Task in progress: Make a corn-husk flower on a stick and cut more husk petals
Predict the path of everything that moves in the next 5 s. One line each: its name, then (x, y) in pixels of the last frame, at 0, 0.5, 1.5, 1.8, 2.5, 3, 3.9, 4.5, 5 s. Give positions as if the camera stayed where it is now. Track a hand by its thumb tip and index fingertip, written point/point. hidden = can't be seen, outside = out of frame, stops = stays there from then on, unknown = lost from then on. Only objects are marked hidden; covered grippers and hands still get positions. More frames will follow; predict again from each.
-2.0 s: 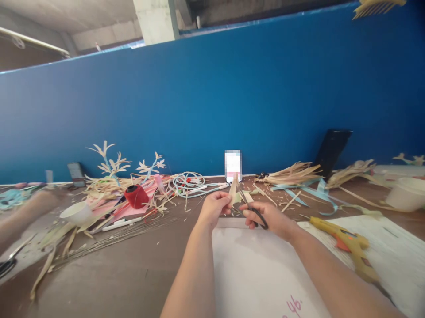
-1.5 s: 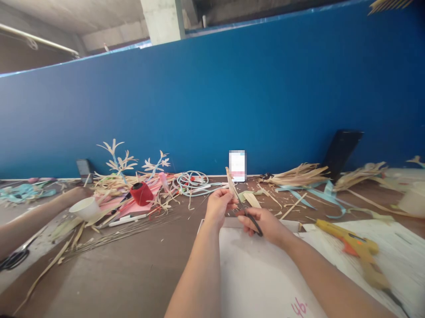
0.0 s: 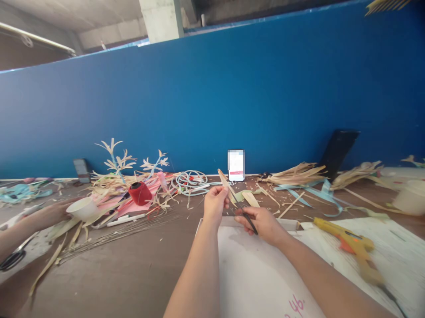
black-handled scissors: (242, 213) (244, 210) (243, 211) (244, 210) (244, 211) (262, 197) (257, 198) (252, 201) (264, 195)
pale corn-husk strip: (226, 185) (230, 186) (230, 188) (230, 189) (231, 189) (235, 191) (242, 198) (233, 197) (247, 206)
left hand: (229, 187)/(227, 191) (233, 190)/(231, 194) (231, 189)/(230, 191) (231, 189)/(230, 191) (231, 189)/(229, 191) (234, 190)/(232, 192) (243, 194)/(241, 197) (232, 190)/(233, 194) (249, 203)/(248, 204)
right hand: (236, 218)/(236, 215) (237, 217)/(235, 213) (237, 218)/(236, 216) (239, 218)/(238, 218) (237, 219)/(235, 214) (249, 201)/(249, 194) (247, 206)/(247, 198) (242, 210)/(243, 203) (250, 200)/(254, 191)

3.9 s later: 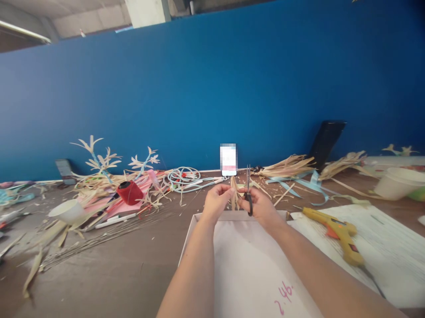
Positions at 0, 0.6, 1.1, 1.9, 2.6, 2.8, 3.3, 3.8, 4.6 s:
black-handled scissors: (248, 192) (243, 195) (255, 188) (262, 187) (237, 210) (238, 208) (240, 203) stops
pale corn-husk strip: (234, 193) (225, 192) (238, 200) (242, 194) (218, 180) (220, 180) (228, 183) stops
left hand: (234, 189)/(232, 191) (224, 185)/(225, 188) (240, 197)/(240, 197) (240, 199)/(238, 200) (216, 183)/(216, 186) (218, 182)/(219, 184) (225, 185)/(226, 188) (227, 185)/(227, 189) (224, 186)/(223, 191)
right hand: (238, 200)/(239, 191) (233, 205)/(235, 197) (241, 194)/(245, 185) (247, 189)/(251, 183) (229, 214)/(228, 212) (229, 214)/(228, 208) (231, 207)/(229, 203) stops

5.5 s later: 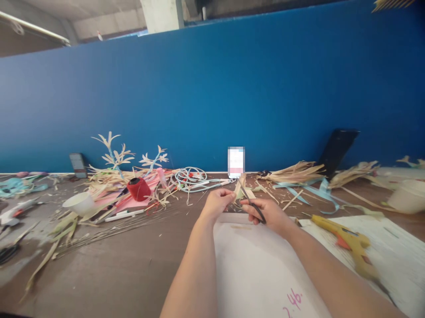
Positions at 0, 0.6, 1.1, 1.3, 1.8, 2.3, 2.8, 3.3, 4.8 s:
black-handled scissors: (251, 204) (245, 209) stops
pale corn-husk strip: (238, 187) (228, 181) (226, 179) (227, 179) (227, 179) (228, 179) (226, 179) (226, 179) (229, 182)
left hand: (236, 194)/(234, 197) (230, 188)/(229, 188) (230, 187)/(228, 187) (230, 187)/(229, 187) (232, 187)/(229, 188) (231, 188)/(230, 188) (231, 187)/(229, 188) (231, 186)/(229, 189) (232, 188)/(232, 191)
right hand: (243, 205)/(240, 204) (239, 213)/(236, 212) stops

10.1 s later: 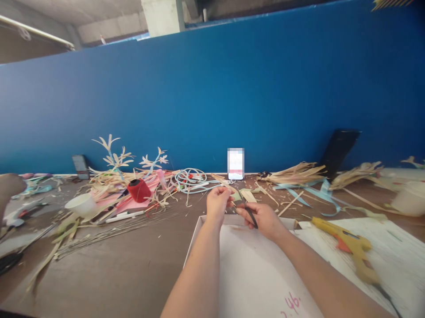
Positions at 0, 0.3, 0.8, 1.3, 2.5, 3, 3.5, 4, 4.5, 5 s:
right hand: (237, 211)/(235, 209) (236, 212)/(236, 213) (236, 213)/(236, 215) (235, 213)/(235, 214) (236, 211)/(235, 211) (235, 216)/(235, 216) stops

